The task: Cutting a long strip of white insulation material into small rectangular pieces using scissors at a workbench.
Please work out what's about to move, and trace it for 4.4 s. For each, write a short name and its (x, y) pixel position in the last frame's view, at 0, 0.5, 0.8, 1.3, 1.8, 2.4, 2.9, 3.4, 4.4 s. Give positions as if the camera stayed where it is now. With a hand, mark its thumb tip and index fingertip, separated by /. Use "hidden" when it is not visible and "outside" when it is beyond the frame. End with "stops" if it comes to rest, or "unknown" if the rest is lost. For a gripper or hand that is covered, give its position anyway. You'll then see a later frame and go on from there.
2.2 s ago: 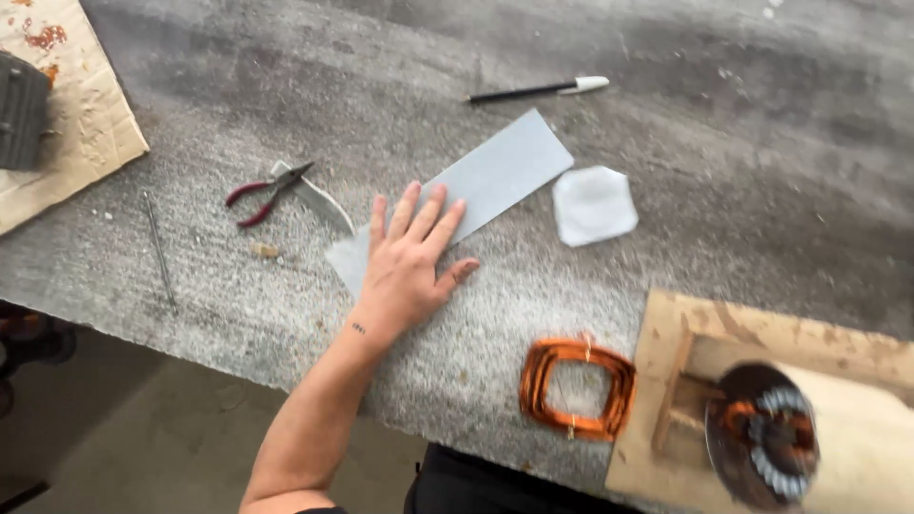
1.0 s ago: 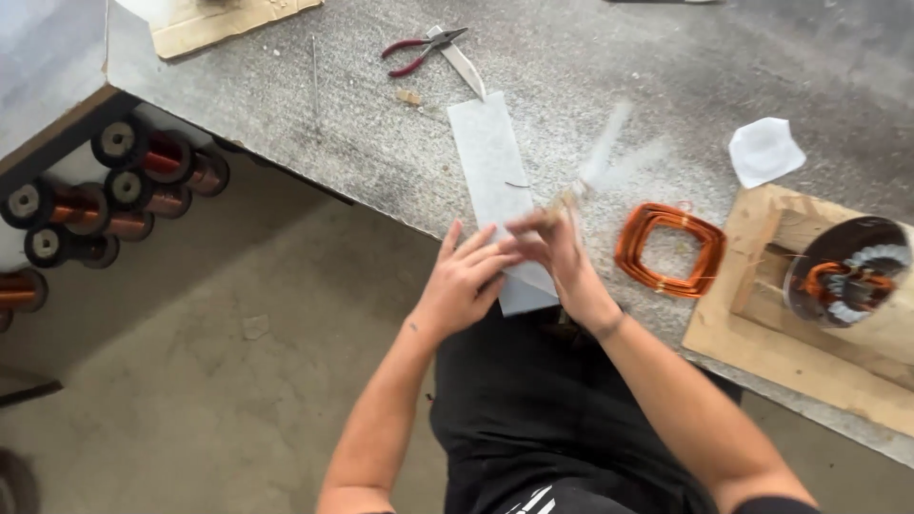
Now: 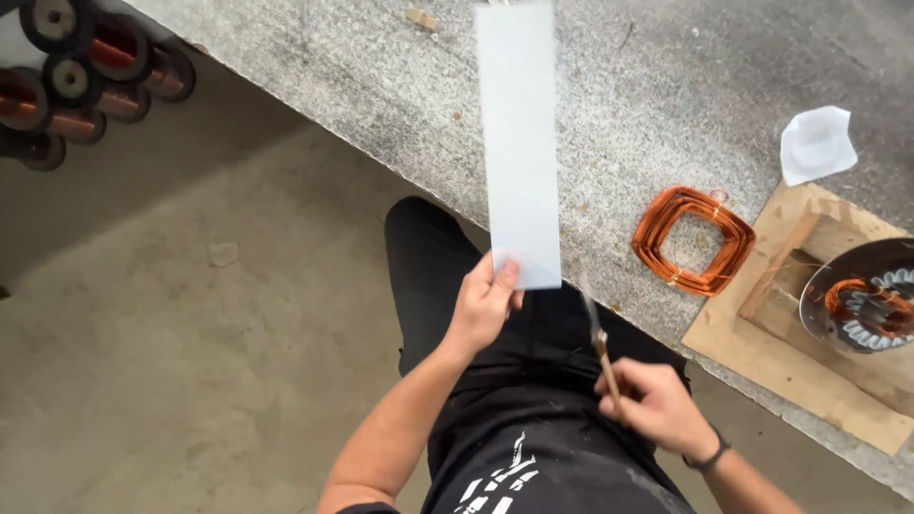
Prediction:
long white insulation strip: (521, 150) (559, 184) (543, 198) (546, 200) (544, 204) (543, 204) (544, 215) (550, 225) (545, 242)
scissors with bronze handles: (600, 340) (562, 332) stops
left hand: (518, 263)/(525, 277) (549, 283)/(550, 300) (549, 290)/(546, 305) (549, 288)/(545, 304) (546, 290)/(544, 307) (547, 292)/(544, 311) (550, 307)/(544, 330) (553, 322)/(545, 346) (561, 355)/(547, 383)
right hand: (599, 399)/(600, 392) (552, 383)/(550, 371) (544, 386)/(547, 370) (545, 386)/(550, 372) (545, 385)/(550, 378) (546, 383)/(551, 382) (546, 384)/(552, 383) (548, 389)/(553, 390) (547, 392)/(557, 396)

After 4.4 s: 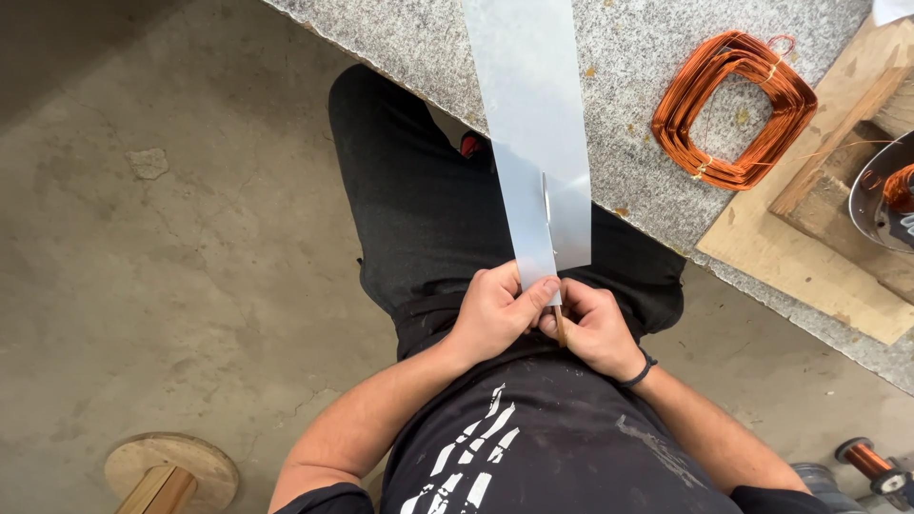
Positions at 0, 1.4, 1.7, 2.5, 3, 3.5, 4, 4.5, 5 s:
long white insulation strip: (534, 131) (535, 169) (538, 174) (535, 175) (540, 204) (536, 209) (545, 245) (547, 247) (557, 281)
scissors with bronze handles: (551, 250) (555, 236) (559, 244) (555, 247) (560, 250) (560, 255) (564, 244) (564, 245) (574, 240)
left hand: (555, 278)/(537, 311) (527, 229)/(521, 266) (527, 237)/(521, 273) (518, 187)/(522, 222) (529, 211)/(535, 243) (518, 186)/(523, 220) (529, 204)/(527, 240) (530, 208)/(531, 243) (544, 233)/(535, 270)
right hand: (535, 316)/(546, 316) (540, 322)/(555, 321) (545, 323)/(559, 322) (546, 318)/(560, 323) (548, 318)/(560, 320) (549, 318)/(562, 323) (542, 315)/(556, 313) (543, 316)/(559, 316) (548, 305)/(565, 309)

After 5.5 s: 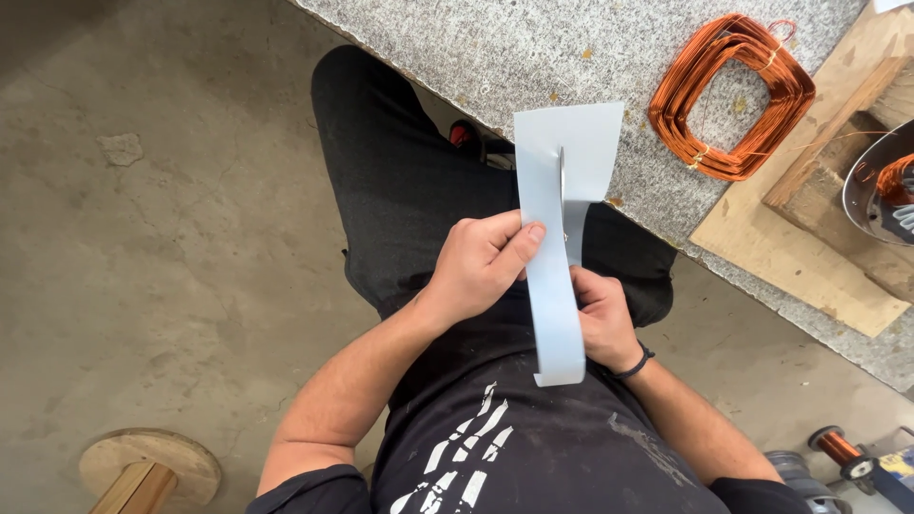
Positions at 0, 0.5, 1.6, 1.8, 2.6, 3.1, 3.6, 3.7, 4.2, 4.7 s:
long white insulation strip: (550, 274) (551, 286) (548, 287) (551, 276) (456, 272) (416, 138) (389, 178) (419, 187) (352, 192) (392, 209)
scissors with bronze handles: (564, 233) (563, 218) (567, 230) (570, 214) outside (573, 150) (518, 149) (509, 152) (579, 204) (555, 203)
white insulation offcut strip: hidden hidden hidden (578, 219) (595, 65) outside stops
left hand: (535, 223)/(523, 262) (530, 177)/(521, 218) (536, 193)/(521, 234) (535, 172)/(526, 216) (469, 162)/(463, 186) (237, 72)/(275, 66) (503, 240)/(507, 212) (513, 206)/(519, 206) (503, 154)/(507, 139) (524, 161)/(541, 136)
right hand: (540, 298)/(558, 306) (535, 317)/(552, 310) (541, 299)/(557, 305) (546, 280)/(561, 290) outside (530, 239)/(552, 135) (521, 207)/(543, 163) (534, 208)/(538, 165) (560, 294)/(548, 248) (533, 284)/(529, 243)

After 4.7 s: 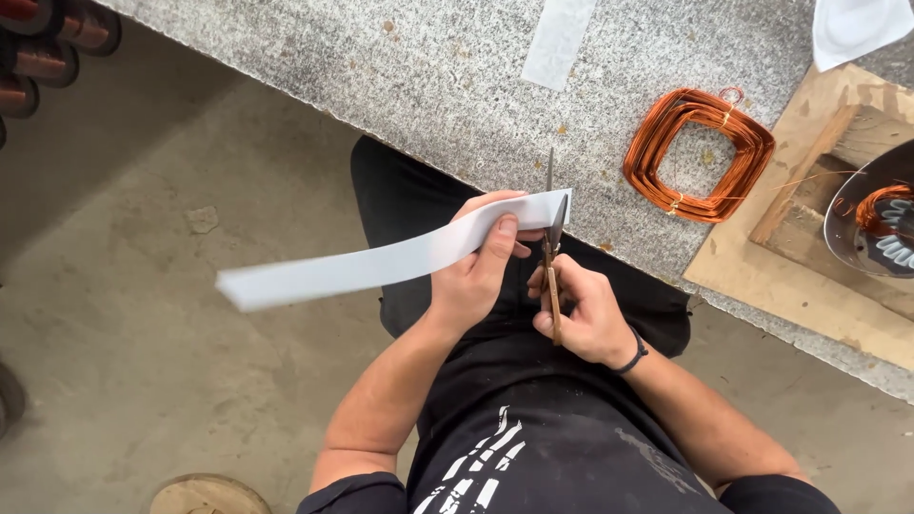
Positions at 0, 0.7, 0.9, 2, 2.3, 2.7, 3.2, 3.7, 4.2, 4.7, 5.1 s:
long white insulation strip: (403, 261) (393, 281) (393, 278) (404, 264) (401, 261) (387, 237) (396, 250) (404, 256) (402, 262) (393, 248) (427, 269)
scissors with bronze handles: (550, 248) (549, 255) (546, 255) (548, 247) (545, 243) (539, 254) (539, 248) (540, 247) (541, 246) (539, 240) (593, 216)
left hand: (507, 217)/(522, 196) (508, 225)/(524, 206) (508, 221)/(522, 203) (510, 215)/(524, 196) (506, 212)/(519, 193) (501, 195)/(509, 194) (514, 205)/(517, 209) (518, 207)/(518, 213) (520, 205)/(521, 211) (515, 202)/(518, 209) (539, 273)/(533, 270)
right hand: (532, 320)/(532, 284) (532, 328)/(532, 290) (532, 323)/(530, 292) (528, 305)/(534, 296) (527, 300)/(533, 298) (525, 321)/(529, 301) (523, 311)/(527, 291) (523, 313)/(526, 291) (522, 309)/(527, 295) (523, 299)/(528, 296) (548, 281)/(552, 269)

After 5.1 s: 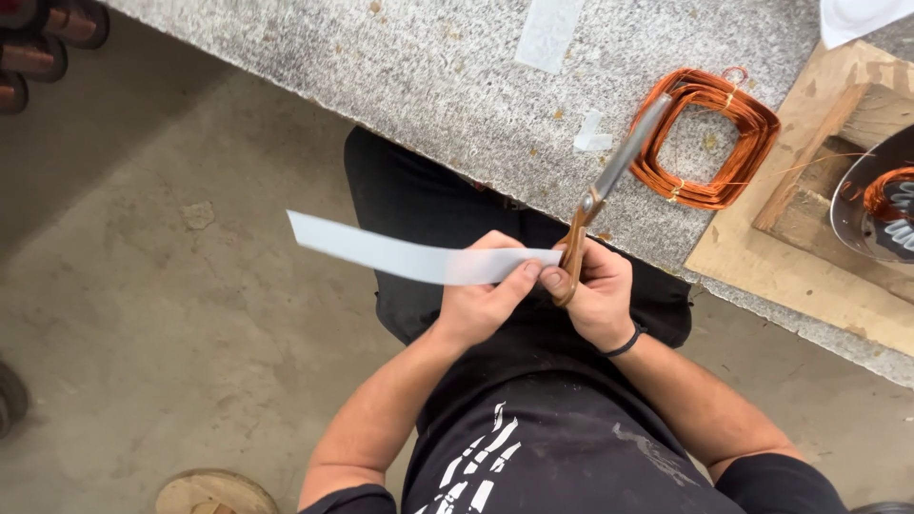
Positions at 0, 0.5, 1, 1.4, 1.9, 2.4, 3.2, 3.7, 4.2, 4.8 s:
long white insulation strip: (421, 261) (385, 254) (394, 249) (392, 255) (392, 247) (387, 220) (386, 245) (400, 216) (386, 223) (391, 233)
scissors with bronze handles: (591, 204) (573, 236) (544, 235) (541, 238) (539, 228) (526, 240) (527, 233) (529, 228) (531, 241) (530, 232)
left hand: (536, 264)/(530, 261) (505, 207)/(509, 212) (517, 196)/(516, 202) (511, 194)/(515, 202) (511, 187)/(514, 197) (499, 180)/(500, 191) (506, 185)/(505, 196) (498, 186)/(512, 200) (500, 182)/(510, 197) (510, 184)/(514, 198)
right hand: (546, 272)/(550, 260) (546, 305)/(545, 271) (523, 306)/(527, 277) (523, 306)/(527, 284) (521, 289)/(529, 285) (511, 306)/(517, 286) (512, 296)/(521, 285) (514, 289)/(522, 284) (517, 306)/(518, 287) (513, 300)/(519, 283)

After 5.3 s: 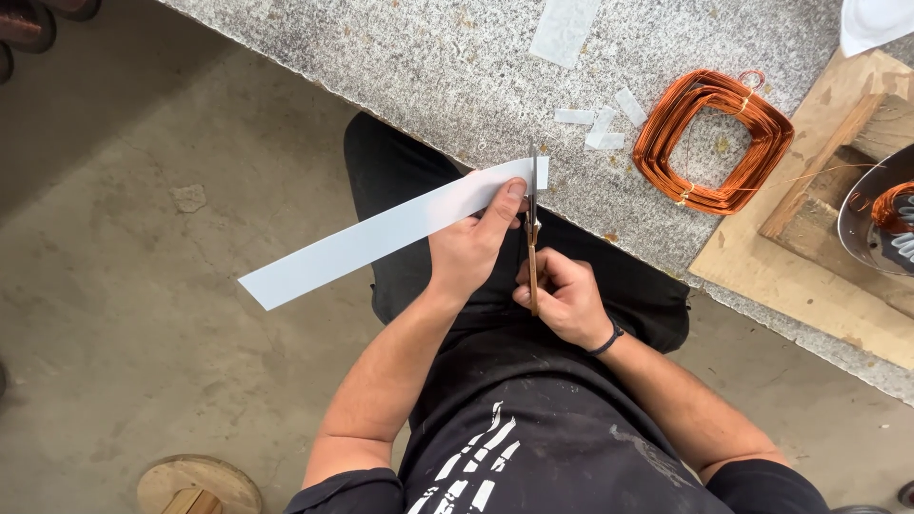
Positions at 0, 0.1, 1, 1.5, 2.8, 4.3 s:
long white insulation strip: (398, 227) (398, 224) (397, 259) (382, 253) (401, 249) (400, 245)
scissors with bronze handles: (533, 227) (532, 224) (574, 201) (548, 229) (525, 232) (525, 232)
left hand: (519, 180)/(522, 193) (519, 179)/(525, 192) (507, 261)/(503, 253) (496, 213)/(491, 208) (511, 194)/(501, 198) (505, 192)/(496, 203)
right hand: (513, 288)/(522, 282) (513, 285)/(522, 281) (535, 265)/(543, 264) (516, 295)/(525, 270) (502, 305)/(509, 273) (508, 300)/(512, 281)

